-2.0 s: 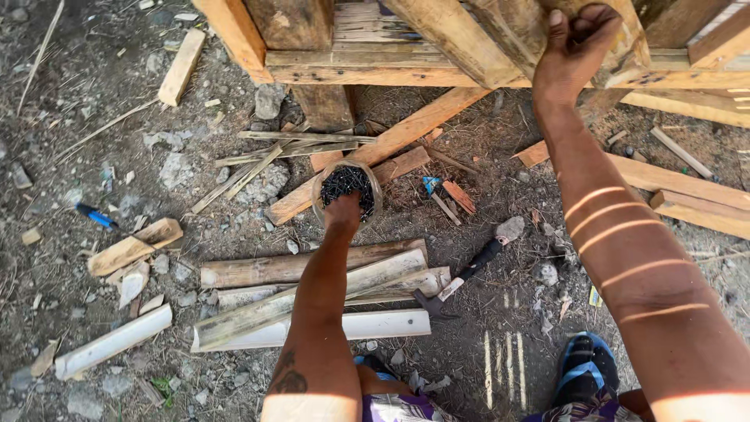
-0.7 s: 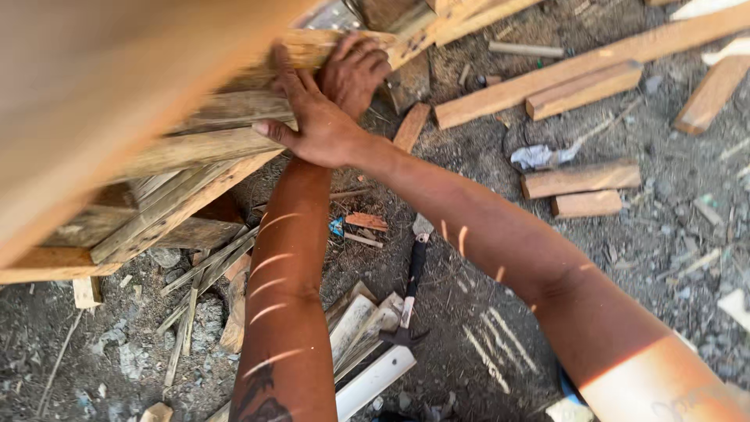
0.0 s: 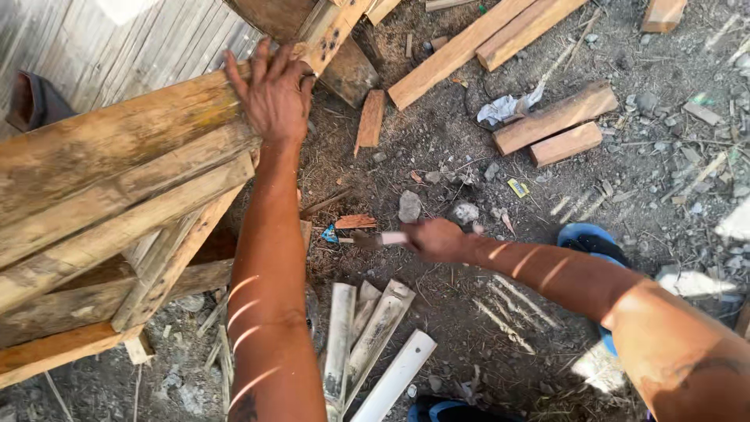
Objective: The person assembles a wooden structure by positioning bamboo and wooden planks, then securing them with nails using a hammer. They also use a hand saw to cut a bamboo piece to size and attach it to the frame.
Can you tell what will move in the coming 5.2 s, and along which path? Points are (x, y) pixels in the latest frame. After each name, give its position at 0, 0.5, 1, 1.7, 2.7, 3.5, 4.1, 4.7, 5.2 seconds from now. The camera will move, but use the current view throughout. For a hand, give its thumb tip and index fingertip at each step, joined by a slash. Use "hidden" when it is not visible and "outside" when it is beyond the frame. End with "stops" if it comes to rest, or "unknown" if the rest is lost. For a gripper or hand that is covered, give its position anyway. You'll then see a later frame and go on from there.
claw hammer: (393, 238) (395, 131) (381, 139) (397, 151) (383, 111) (342, 123) (355, 139) (296, 196) (291, 234)
wide yellow-stained bamboo slat: (123, 135) (141, 136) (136, 147) (142, 142) (112, 135) (114, 143) (115, 149) (216, 241) (216, 241)
left hand: (312, 78)/(304, 74) (307, 88)/(302, 85) (255, 104)/(277, 52) (282, 112)/(283, 55) (260, 95)/(269, 51) (263, 95)/(267, 49) (264, 101)/(275, 48) (272, 264)/(273, 247) (307, 289)/(299, 280)
right hand: (416, 244)/(417, 245) (377, 162)/(368, 163) (369, 164)/(367, 167) (372, 169)/(369, 171) (375, 129)/(367, 142) (340, 147)/(343, 157) (338, 149)/(336, 165) (317, 213)/(322, 212) (320, 246)/(318, 242)

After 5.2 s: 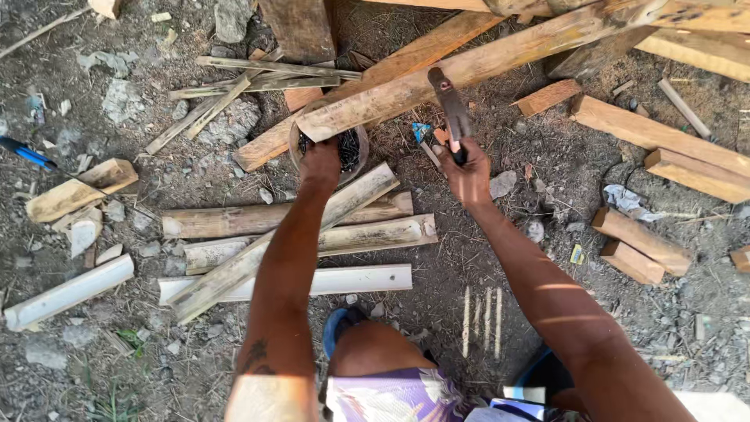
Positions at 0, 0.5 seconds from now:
claw hammer: (452, 115) (408, 92)
right hand: (438, 148)/(441, 143) (384, 114)/(390, 110)

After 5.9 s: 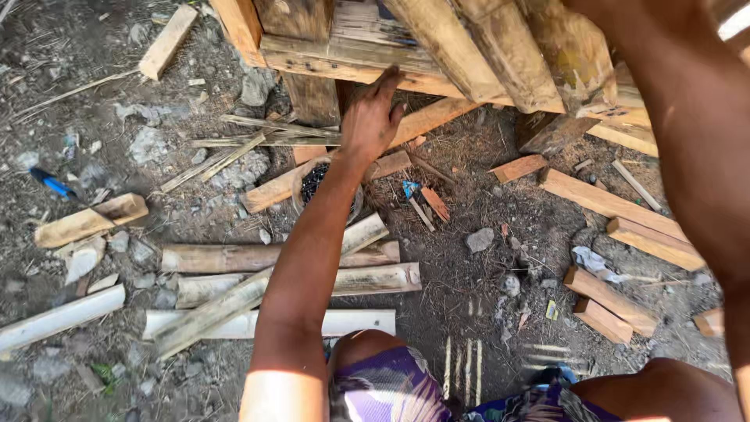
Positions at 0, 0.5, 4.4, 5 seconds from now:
claw hammer: hidden (431, 173) (611, 241) (546, 175)
left hand: (395, 114)/(398, 80) (329, 215)/(330, 215) unknown
right hand: outside (441, 191)/(449, 191) (585, 203)/(572, 193) (541, 183)/(518, 181)

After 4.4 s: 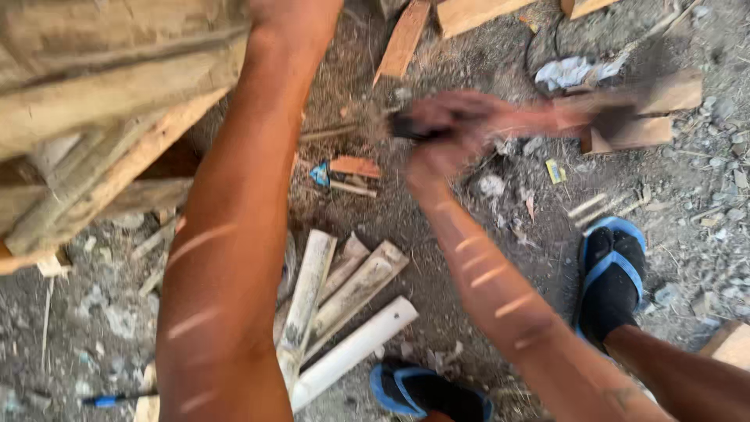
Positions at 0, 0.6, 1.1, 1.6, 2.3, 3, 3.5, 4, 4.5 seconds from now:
claw hammer: (533, 120) (406, 72) (385, 163) (368, 213) stops
brown bamboo slat: (340, 270) (340, 270) (340, 270) (340, 270) (303, 263) (331, 93) outside outside outside
pale tapered bamboo slat: (302, 305) (302, 305) (302, 305) (299, 300) (290, 343) outside stops
right hand: (466, 91)/(442, 86) (403, 94)/(380, 109) (405, 186)/(408, 173) (333, 276)/(323, 273) (326, 272)/(323, 257) (281, 213)/(268, 190) outside unknown

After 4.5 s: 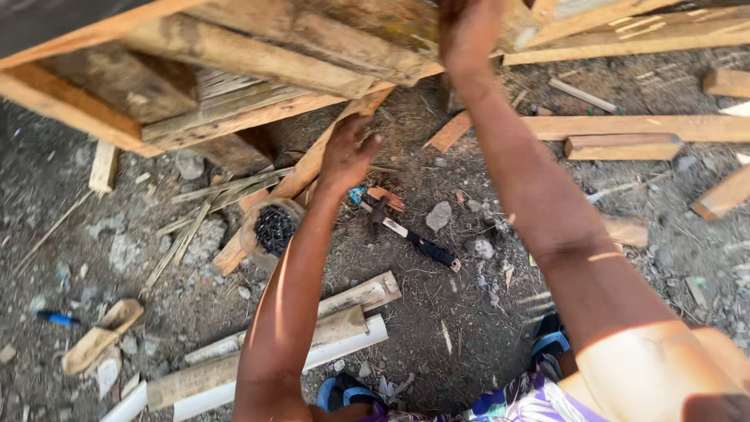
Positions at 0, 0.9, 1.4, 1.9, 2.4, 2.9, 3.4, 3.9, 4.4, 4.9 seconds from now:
claw hammer: (404, 232) (404, 232) (404, 232) (404, 232) (404, 232) (404, 232) (410, 217) (565, 121) (535, 111) (535, 97)
brown bamboo slat: (513, 23) (516, 25) (527, 31) (537, 37) outside outside outside outside outside outside
left hand: (378, 138)/(369, 121) (292, 235)/(290, 233) (283, 242)/(280, 239) (288, 221)/(283, 206) (462, 94)/(478, 78) (515, 38)/(521, 35) (500, 41)/(510, 39) (507, 49)/(510, 39) (501, 44)/(506, 41) (482, 37)/(516, 21)
right hand: outside (447, 46)/(442, 7) unknown

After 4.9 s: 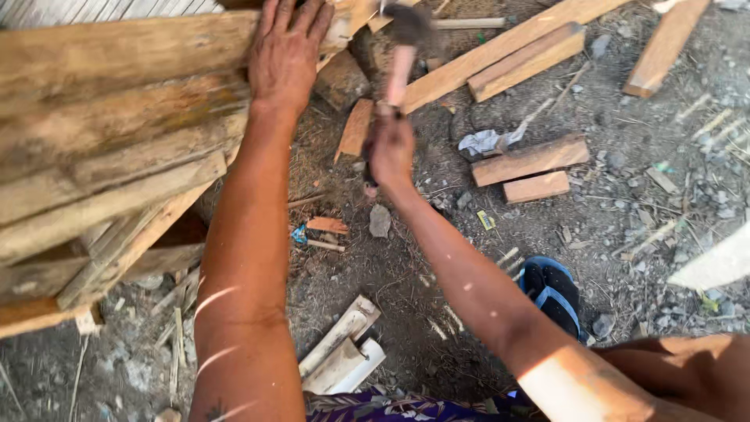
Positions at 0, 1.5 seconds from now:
claw hammer: (398, 80) (361, 154)
left hand: (305, 42)/(327, 1) (299, 145)/(295, 118)
right hand: (378, 117)/(371, 126) (360, 174)/(363, 190)

